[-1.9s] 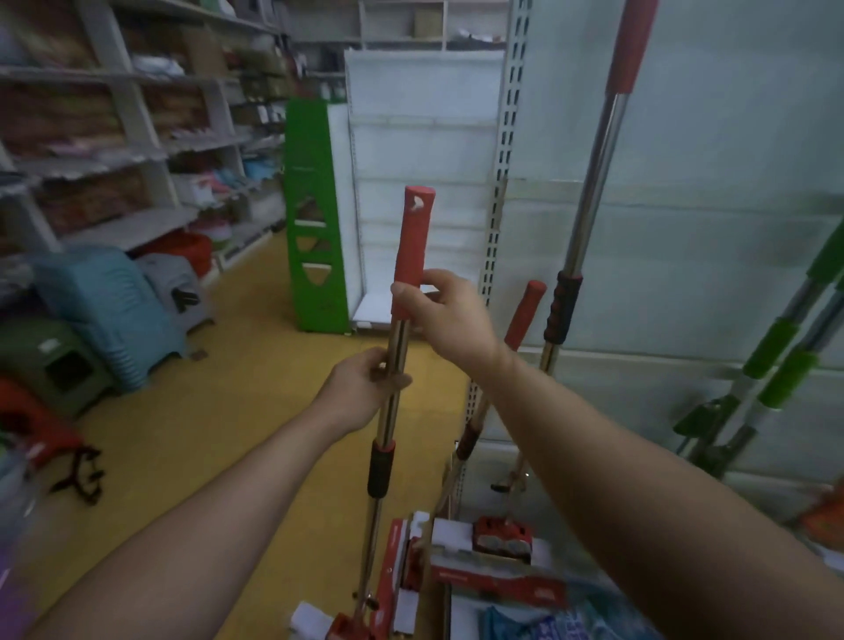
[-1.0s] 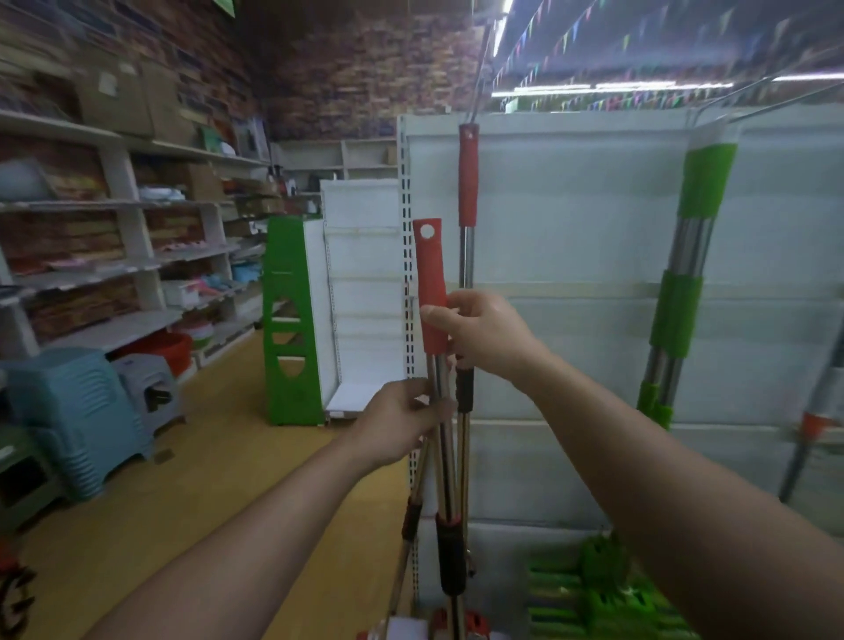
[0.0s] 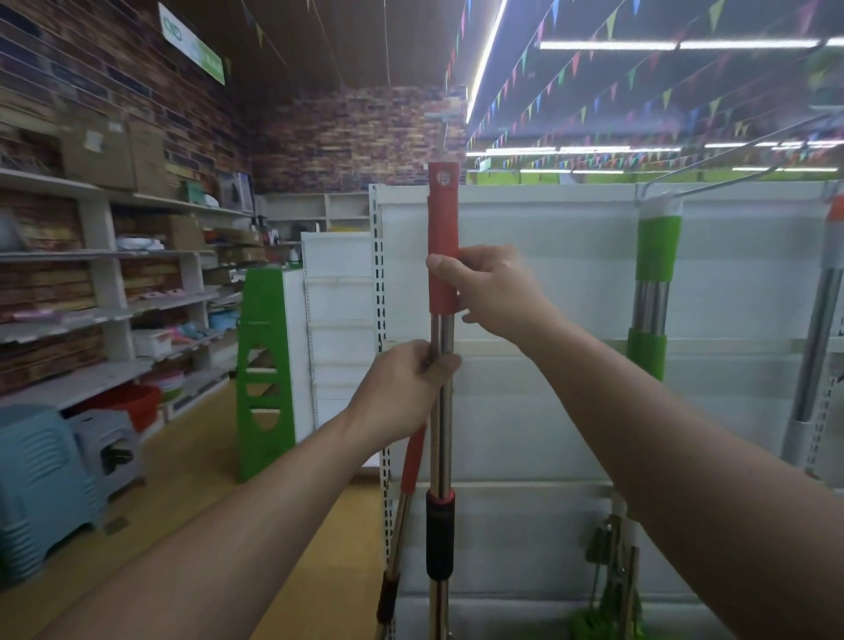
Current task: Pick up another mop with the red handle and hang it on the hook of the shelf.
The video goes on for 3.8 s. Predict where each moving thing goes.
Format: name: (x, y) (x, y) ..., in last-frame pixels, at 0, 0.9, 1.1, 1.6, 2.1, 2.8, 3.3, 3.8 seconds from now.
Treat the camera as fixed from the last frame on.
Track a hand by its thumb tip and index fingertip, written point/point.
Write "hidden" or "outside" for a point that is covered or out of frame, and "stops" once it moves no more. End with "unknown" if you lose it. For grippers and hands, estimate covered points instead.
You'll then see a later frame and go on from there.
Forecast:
red-handled mop with black grip: (440, 532) (449, 501) (448, 488) (440, 460) (440, 447) (442, 451) stops
left hand: (454, 347)/(443, 379) (457, 331)/(445, 363) (455, 327)/(447, 356) (449, 320)/(444, 345) (452, 313)/(446, 340) (439, 361)/(439, 374) (409, 454)/(408, 457) (390, 497)/(385, 503)
right hand: (428, 254)/(440, 283) (431, 251)/(438, 279) (432, 252)/(436, 278) (430, 251)/(435, 278) (430, 250)/(438, 282) (435, 290)/(449, 322) (460, 396)/(464, 409) (440, 464)/(442, 476)

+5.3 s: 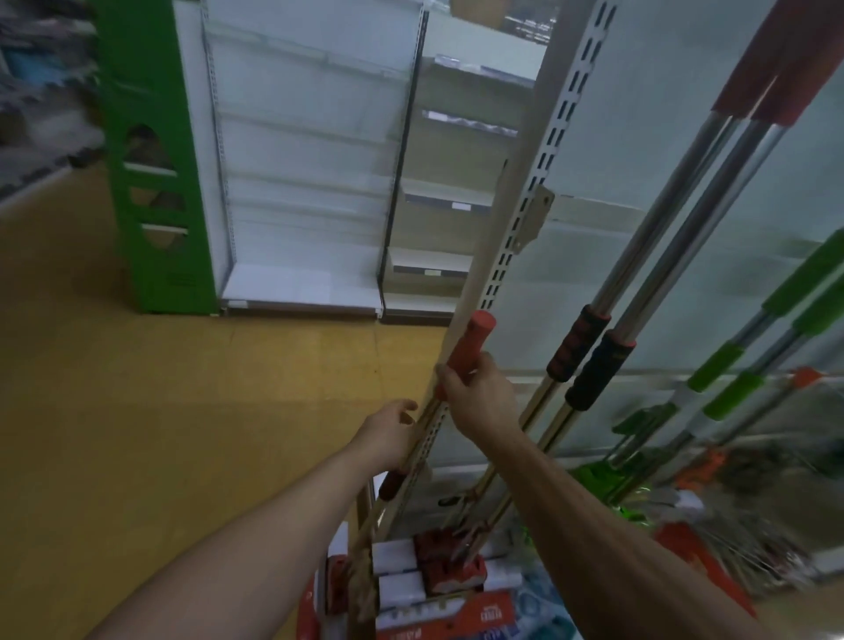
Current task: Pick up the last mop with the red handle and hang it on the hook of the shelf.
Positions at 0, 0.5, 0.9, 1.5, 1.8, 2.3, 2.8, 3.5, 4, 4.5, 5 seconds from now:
red-handled mop with red-and-black striped grip: (393, 482) (347, 487) (309, 507) (360, 612) outside outside outside outside outside (803, 468) (734, 413)
left hand: (423, 422)/(416, 402) (372, 426)/(378, 420) (345, 433)/(346, 427) (403, 452)/(398, 437) (503, 507)/(482, 481) (766, 527)/(695, 519) outside outside outside outside/(831, 248) (822, 174)/(750, 236)
right hand: (442, 362)/(456, 363) (365, 353)/(382, 352) (334, 352)/(350, 343) (420, 359)/(415, 339) (545, 415)/(529, 378) outside/(802, 355) outside outside outside outside outside/(808, 83)

